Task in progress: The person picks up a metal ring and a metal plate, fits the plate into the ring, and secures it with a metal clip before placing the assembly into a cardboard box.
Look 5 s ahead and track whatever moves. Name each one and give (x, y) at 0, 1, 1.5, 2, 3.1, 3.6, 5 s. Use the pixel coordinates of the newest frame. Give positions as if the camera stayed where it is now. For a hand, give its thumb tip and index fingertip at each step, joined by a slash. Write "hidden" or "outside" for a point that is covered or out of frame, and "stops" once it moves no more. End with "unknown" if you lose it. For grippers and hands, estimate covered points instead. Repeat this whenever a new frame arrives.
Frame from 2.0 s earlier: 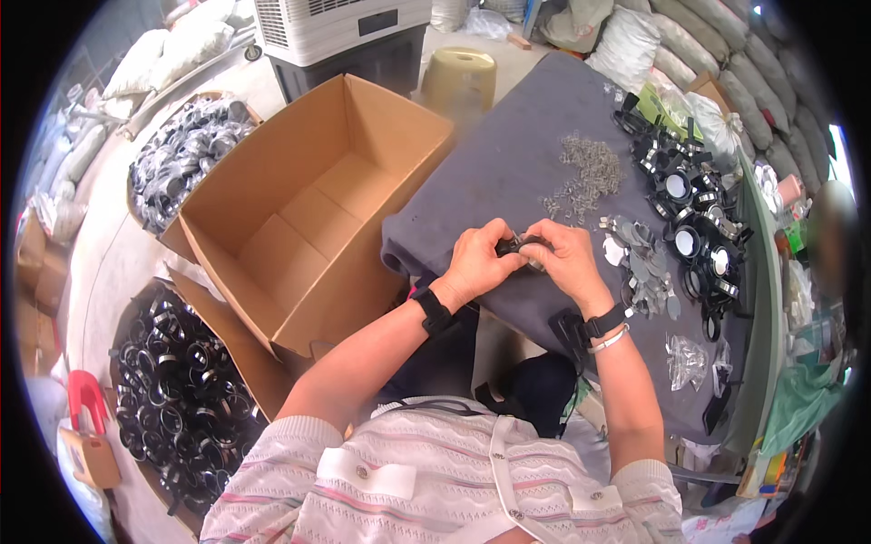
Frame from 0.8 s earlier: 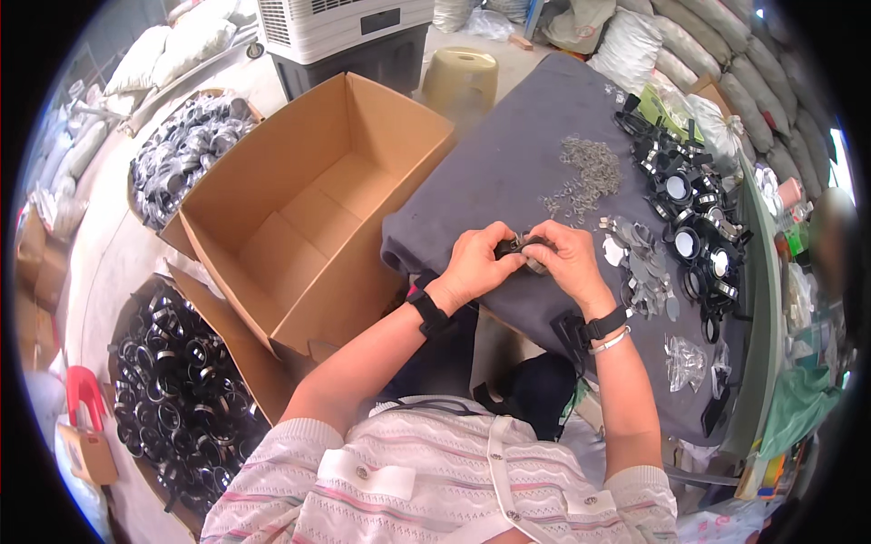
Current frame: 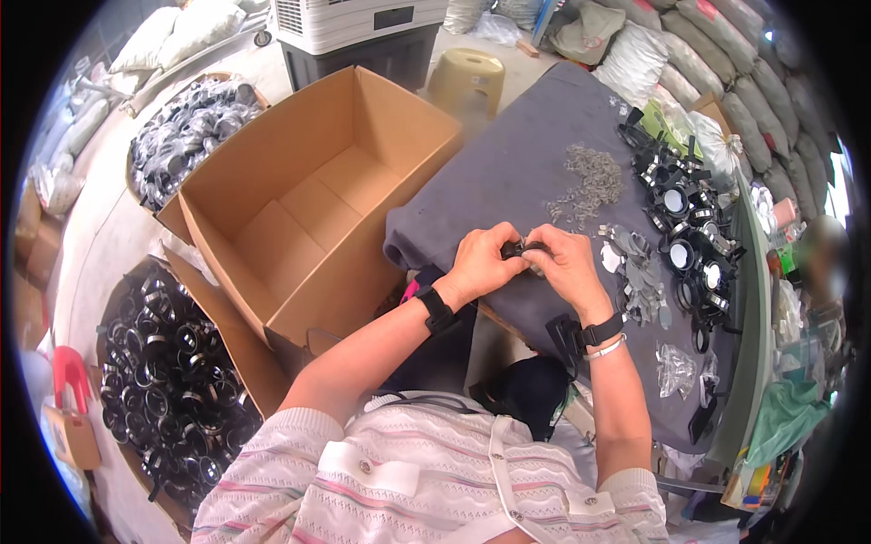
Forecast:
metal ring with black handle and lid: (523, 253) (525, 254) (517, 251) (577, 227) hidden hidden hidden
left hand: (524, 262)/(511, 246) (518, 263)/(512, 246) (512, 255)/(500, 244) (569, 211)/(558, 214) (220, 380)/(229, 396) (271, 389)/(269, 387) (512, 248)/(511, 264)
right hand: (530, 253)/(533, 244) (534, 256)/(536, 250) (518, 246)/(523, 238) (569, 299)/(575, 304) (578, 297)/(586, 296) (590, 305)/(595, 298) (533, 275)/(528, 285)

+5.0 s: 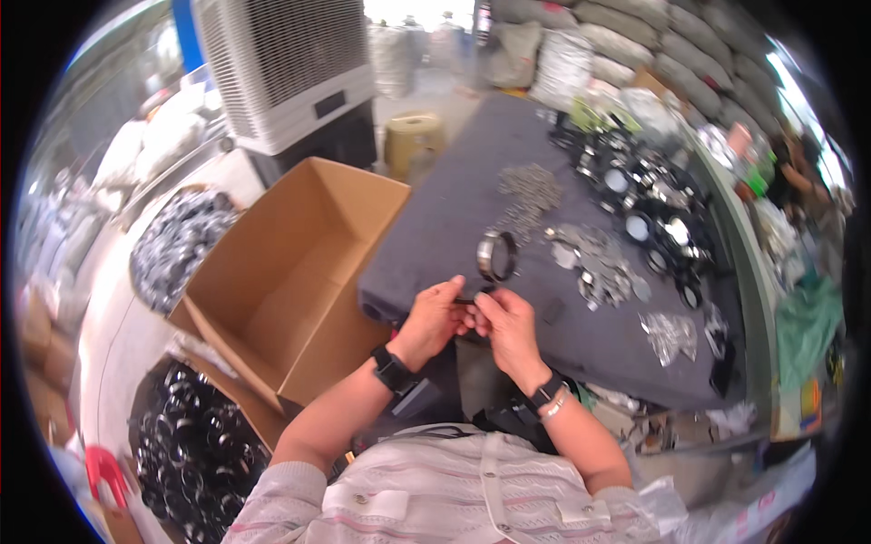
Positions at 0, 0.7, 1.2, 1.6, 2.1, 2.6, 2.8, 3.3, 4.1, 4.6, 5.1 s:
round metal plate with tab: hidden hidden (592, 282) (549, 255) (492, 267) (487, 259) (486, 263) stops
small metal spring clip: hidden hidden hidden hidden hidden hidden hidden (521, 276) (491, 275) hidden hidden
left hand: (460, 279)/(464, 293) (489, 292)/(487, 266) (489, 289)/(483, 262) (490, 290)/(479, 254) (491, 294)/(481, 253) (494, 292)/(493, 269) (485, 281)/(488, 268) (485, 278)/(488, 268) (484, 276)/(491, 268) (484, 280)/(490, 273) (482, 281)/(486, 274)
right hand: (479, 295)/(479, 304) (569, 285)/(567, 279) (603, 287)/(606, 281) (546, 258)/(546, 253) (497, 273)/(497, 266) (500, 278)/(498, 272) (508, 272)/(507, 264) (524, 275)/(530, 270) (501, 283)/(497, 275) (525, 263)/(525, 265) (581, 278)/(583, 278)

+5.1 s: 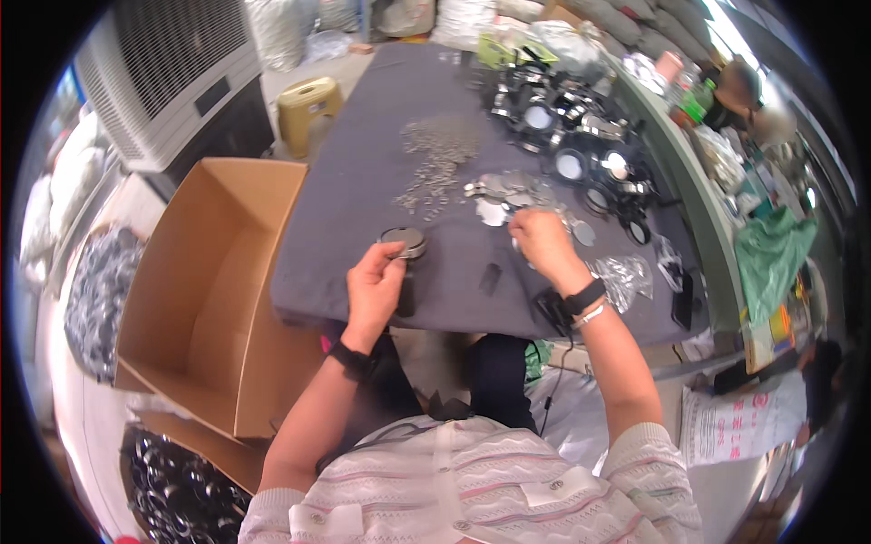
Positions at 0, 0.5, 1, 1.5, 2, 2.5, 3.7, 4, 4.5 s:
metal ring with black handle: (404, 249) (399, 246) (404, 248) (407, 248) (409, 250) (439, 249) (408, 257) (404, 260) (420, 265)
round metal plate with tab: (404, 239) (400, 238) (405, 238) (406, 235) (408, 237) hidden hidden hidden (424, 260)
left hand: (401, 259)/(404, 249) (394, 255)/(400, 245) (401, 254)/(404, 246) (398, 253)/(402, 246) (401, 256)/(405, 247) (423, 254)/(426, 243) (405, 255)/(402, 258) (401, 258)/(397, 261) (404, 264)/(401, 266)
right hand: (514, 231)/(517, 230) (596, 260)/(594, 261) (591, 255)/(589, 253) (435, 250)/(435, 250) (420, 250)/(420, 254) (444, 253)/(448, 245) (424, 261)/(440, 253) (421, 260)/(437, 252) (479, 278)/(492, 257)

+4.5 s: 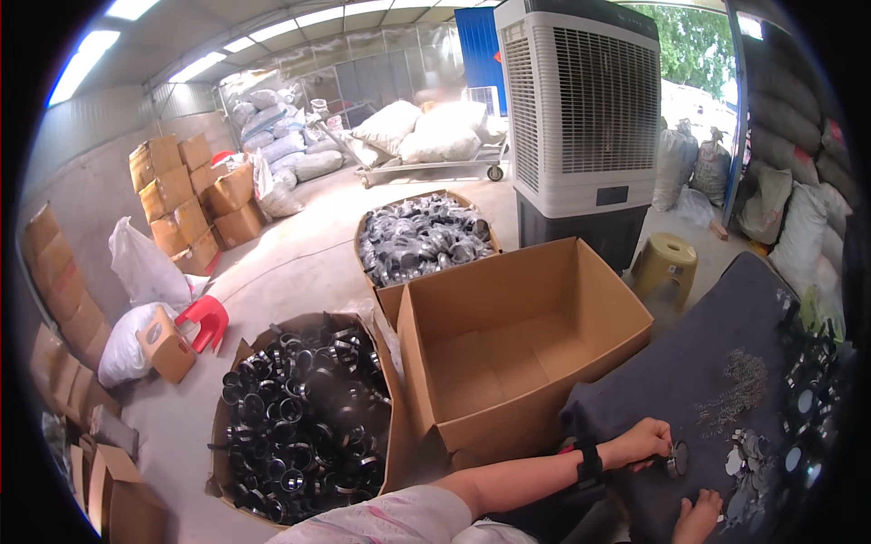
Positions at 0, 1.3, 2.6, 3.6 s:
right hand: (685, 500)/(704, 491) (685, 498)/(691, 495) (673, 444)/(679, 436) (673, 449)/(679, 445)

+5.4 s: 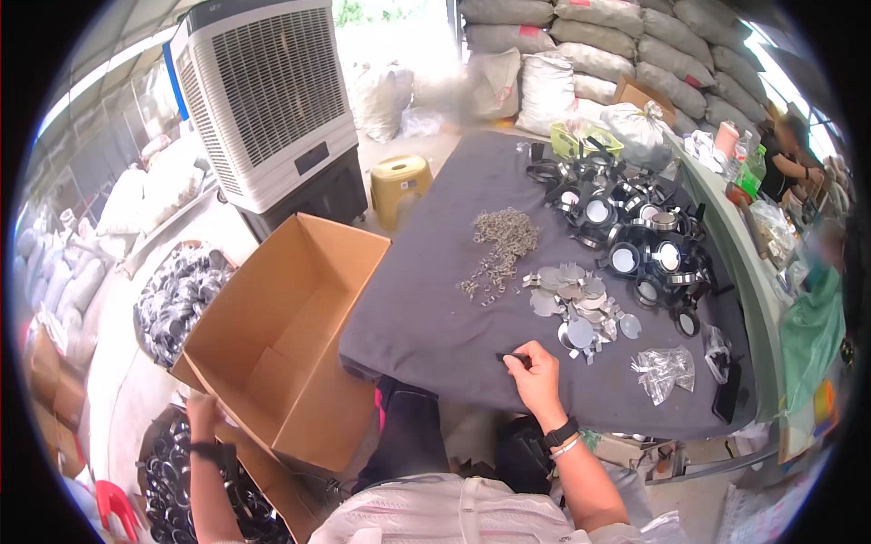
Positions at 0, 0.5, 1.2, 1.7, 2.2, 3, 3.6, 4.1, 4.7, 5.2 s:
metal ring with black handle: hidden hidden hidden hidden (197, 399) (471, 319) (459, 324) stops
round metal plate with tab: hidden hidden hidden hidden hidden hidden hidden (575, 343) (468, 323) (456, 314)
left hand: (213, 396)/(217, 400) (278, 526)/(282, 521) (292, 527)/(291, 523) (257, 514)/(254, 513) (178, 406)/(183, 411) (446, 345)/(441, 322) (460, 345)/(454, 312) (462, 348)/(452, 310) (466, 350)/(455, 307) (468, 350)/(466, 322)
right hand: (506, 359)/(516, 360) (509, 357)/(516, 360) (509, 357)/(517, 356) (512, 353)/(519, 350) (504, 357)/(519, 345) (462, 350)/(471, 363) (588, 352)/(602, 352) (570, 342)/(571, 344) (472, 326)/(474, 322) (477, 337)/(471, 329)

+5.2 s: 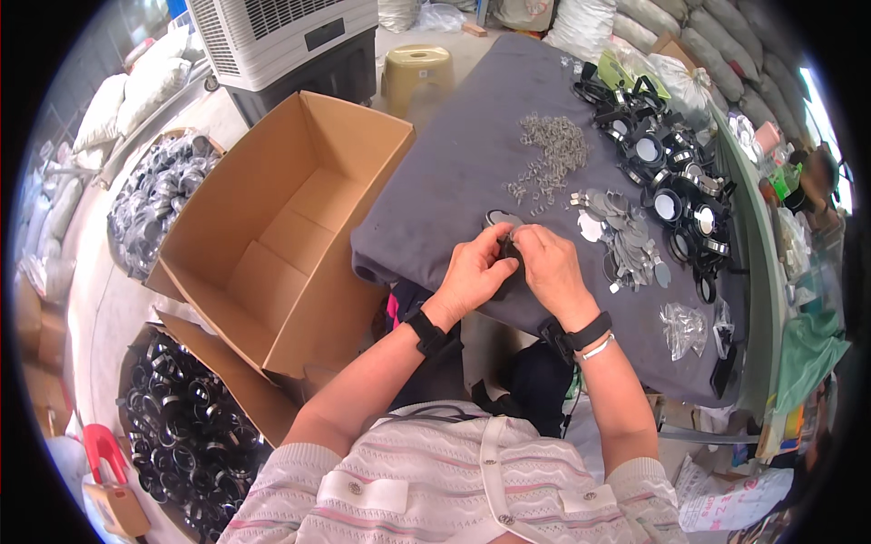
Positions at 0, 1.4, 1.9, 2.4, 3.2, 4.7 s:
small metal spring clip: hidden hidden hidden (539, 198) (535, 248) hidden
left hand: (511, 263)/(511, 231) (505, 246)/(509, 234) (504, 245)/(508, 233) (503, 242)/(510, 232) (503, 238)/(511, 233) (496, 237)/(505, 228)
right hand: (526, 251)/(524, 241) (549, 230)/(554, 219) (559, 216)/(555, 212) (544, 206)/(545, 198) (540, 244)/(541, 243) (664, 308)/(662, 306)

